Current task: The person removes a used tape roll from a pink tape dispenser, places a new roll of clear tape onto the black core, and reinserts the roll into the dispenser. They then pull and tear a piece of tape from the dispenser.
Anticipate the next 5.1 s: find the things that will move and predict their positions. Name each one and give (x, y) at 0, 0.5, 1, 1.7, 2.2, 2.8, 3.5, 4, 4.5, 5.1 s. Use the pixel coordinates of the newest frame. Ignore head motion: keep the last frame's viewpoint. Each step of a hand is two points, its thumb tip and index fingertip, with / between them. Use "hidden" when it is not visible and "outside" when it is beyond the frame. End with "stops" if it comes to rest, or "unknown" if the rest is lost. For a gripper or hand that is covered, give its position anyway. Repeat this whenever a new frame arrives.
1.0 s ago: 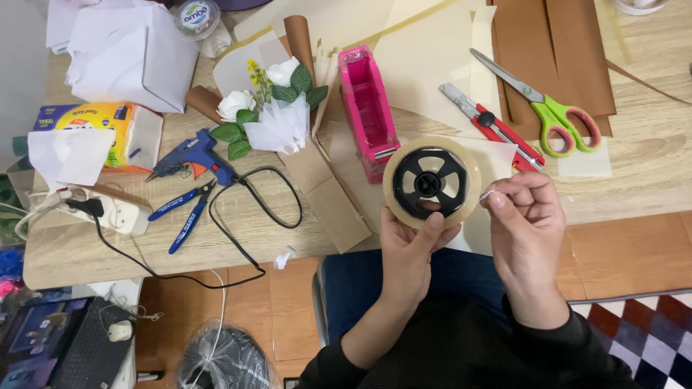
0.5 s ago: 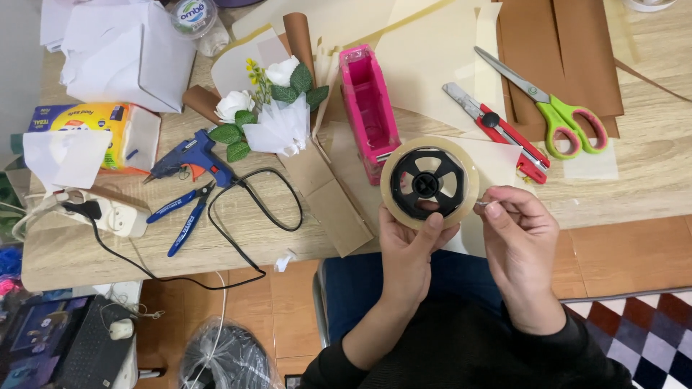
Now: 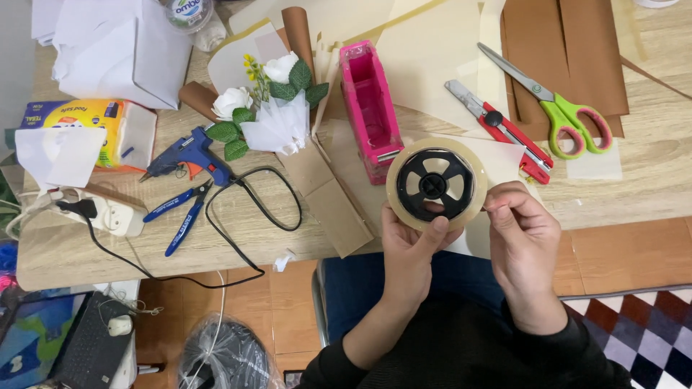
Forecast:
clear tape roll with black core: (435, 184) (415, 153) (384, 84) (370, 87) (371, 92) (371, 94) (368, 97) stops
piece of tape with blue-white tab: hidden hidden hidden hidden hidden hidden hidden hidden (390, 141) (402, 170)
left hand: (443, 215)/(413, 193) (406, 186)/(389, 146) (328, 98)/(329, 85) (357, 103)/(350, 83) (348, 98)/(338, 91) (352, 98)/(354, 104) (331, 102)/(332, 82) (384, 168)/(364, 137) (385, 160)/(376, 149) (387, 162)/(377, 152)
right hand: (497, 200)/(488, 203) (456, 175)/(443, 155) (393, 119)/(410, 118) (373, 132)/(391, 116) (402, 87)/(399, 67) (380, 95)/(368, 64) (411, 89)/(402, 79) (379, 128)/(396, 128) (393, 141)/(400, 150) (401, 168)/(398, 179)

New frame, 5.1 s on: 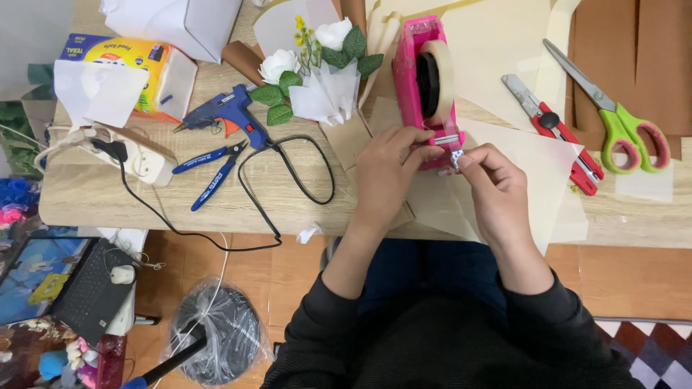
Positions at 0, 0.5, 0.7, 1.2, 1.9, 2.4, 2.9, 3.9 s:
piece of tape with blue-white tab: (456, 159) (443, 159) (433, 166) (451, 192) (459, 224) (471, 222) (394, 242) (429, 236)
left hand: (441, 149)/(430, 137) (442, 149)/(432, 138) (443, 149)/(433, 138) (448, 192)/(450, 176) (453, 229)/(457, 226) (387, 224)/(380, 216) (370, 249)/(369, 234) (428, 236)/(420, 229)
right hand: (455, 157)/(451, 168) (446, 157)/(440, 165) (440, 161)/(435, 171) (449, 194)/(447, 197) (457, 222)/(465, 233) (471, 232)/(473, 223) (402, 243)/(400, 238) (423, 239)/(428, 229)

